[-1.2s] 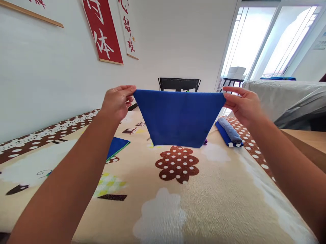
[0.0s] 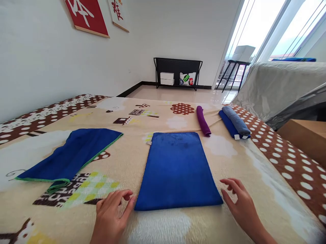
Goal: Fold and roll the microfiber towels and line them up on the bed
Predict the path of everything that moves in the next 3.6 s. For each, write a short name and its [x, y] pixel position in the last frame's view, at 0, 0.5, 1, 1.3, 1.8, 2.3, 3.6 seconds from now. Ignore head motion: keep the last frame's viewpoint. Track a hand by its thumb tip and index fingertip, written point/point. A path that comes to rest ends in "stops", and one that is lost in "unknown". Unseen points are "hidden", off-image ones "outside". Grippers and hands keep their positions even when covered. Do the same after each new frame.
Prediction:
left hand: [137, 197]/[135, 194] [159, 196]/[161, 176] [180, 189]/[186, 171] [158, 200]/[160, 179] [169, 164]/[172, 150] [173, 143]/[176, 136] [165, 138]/[161, 132]
right hand: [219, 189]/[217, 183] [193, 196]/[190, 175] [185, 187]/[179, 169] [203, 192]/[201, 172] [185, 164]/[183, 152] [174, 148]/[172, 139] [185, 137]/[188, 132]

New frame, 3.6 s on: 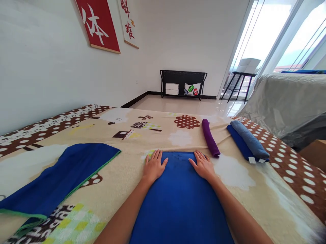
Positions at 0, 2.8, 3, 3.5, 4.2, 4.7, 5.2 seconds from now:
plain blue microfiber towel: [179, 197] [182, 211] [182, 213] stops
left hand: [167, 159]/[163, 151] outside outside outside outside outside outside
right hand: [190, 159]/[194, 151] outside/[233, 243] outside outside outside outside outside

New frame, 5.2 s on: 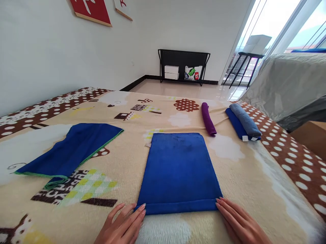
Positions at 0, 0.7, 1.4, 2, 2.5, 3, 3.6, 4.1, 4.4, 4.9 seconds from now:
plain blue microfiber towel: [179, 174] [179, 169] [180, 167] [179, 168] [179, 168] [179, 166] [178, 161] stops
left hand: [135, 224]/[148, 214] [138, 200]/[141, 200] [145, 199]/[158, 187] [161, 202]/[162, 182] [144, 191]/[149, 175] [147, 198]/[158, 191] [161, 186]/[167, 170] [177, 186]/[182, 170] [151, 181]/[155, 166] [152, 182]/[161, 176]
right hand: [228, 221]/[216, 206] [221, 195]/[220, 196] [214, 202]/[208, 188] [204, 199]/[202, 179] [213, 195]/[213, 175] [215, 192]/[207, 192] [197, 188]/[192, 171] [183, 187]/[178, 170] [212, 178]/[209, 164] [206, 179]/[199, 178]

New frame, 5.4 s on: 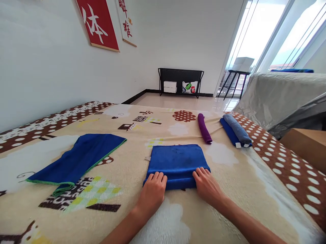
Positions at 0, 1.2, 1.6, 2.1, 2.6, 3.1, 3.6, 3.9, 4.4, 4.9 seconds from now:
left hand: [161, 186]/[167, 182] [161, 185]/[165, 173] [158, 176]/[158, 165] [168, 171]/[168, 160] [154, 191]/[164, 178] [174, 187]/[179, 176] [171, 183]/[173, 171] [164, 175]/[166, 165] [173, 169]/[173, 159] [176, 165]/[176, 155]
right hand: [198, 180]/[193, 181] [196, 182]/[193, 172] [199, 175]/[203, 165] [191, 173]/[191, 161] [205, 183]/[197, 176] [187, 186]/[181, 177] [190, 181]/[187, 170] [196, 174]/[195, 163] [186, 170]/[186, 159] [182, 169]/[180, 158]

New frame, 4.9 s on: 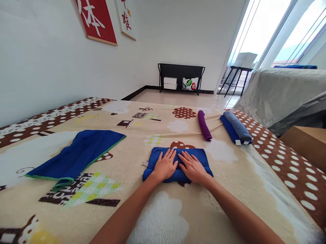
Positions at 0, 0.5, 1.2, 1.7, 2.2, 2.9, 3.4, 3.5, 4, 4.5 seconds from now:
plain blue microfiber towel: [178, 167] [180, 167] [180, 171] [180, 170] [180, 175] [181, 169] [183, 162] [188, 157] [191, 191] [198, 172]
left hand: [175, 162]/[176, 152] [158, 170]/[163, 162] [157, 173]/[162, 174] [154, 180]/[161, 164] [153, 177]/[158, 175] [152, 180]/[158, 165] [158, 172]/[160, 164] [164, 176]/[165, 166] [191, 223]/[189, 217] [186, 207]/[190, 191]
right hand: [181, 165]/[179, 155] [203, 170]/[201, 161] [200, 173]/[198, 175] [204, 185]/[200, 168] [206, 176]/[204, 176] [208, 178]/[206, 164] [211, 159]/[205, 154] [216, 148]/[210, 138] [194, 188]/[199, 177] [200, 166]/[201, 151]

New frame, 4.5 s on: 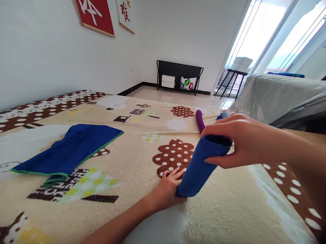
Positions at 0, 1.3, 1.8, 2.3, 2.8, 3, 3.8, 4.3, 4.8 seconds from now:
plain blue microfiber towel: [201, 167] [192, 122] [196, 123] stops
blue towel with green trim: [71, 150] [71, 150] [73, 146] [128, 160] [165, 178] [170, 183] [175, 188] [184, 180] [186, 212]
left hand: [186, 202]/[190, 187] [176, 178]/[178, 169] [77, 156]/[74, 153] [142, 146]/[141, 147] [193, 190]/[189, 184] [196, 188]/[186, 191] [174, 174]/[165, 180] [116, 151]/[107, 154] [79, 206]/[80, 196]
right hand: [208, 159]/[208, 146] [194, 135]/[192, 132] [223, 173]/[219, 164] [203, 185]/[198, 187] [196, 186]/[202, 195] [197, 182]/[197, 190] [202, 174]/[197, 175] [262, 154]/[254, 154] [279, 202]/[273, 193]

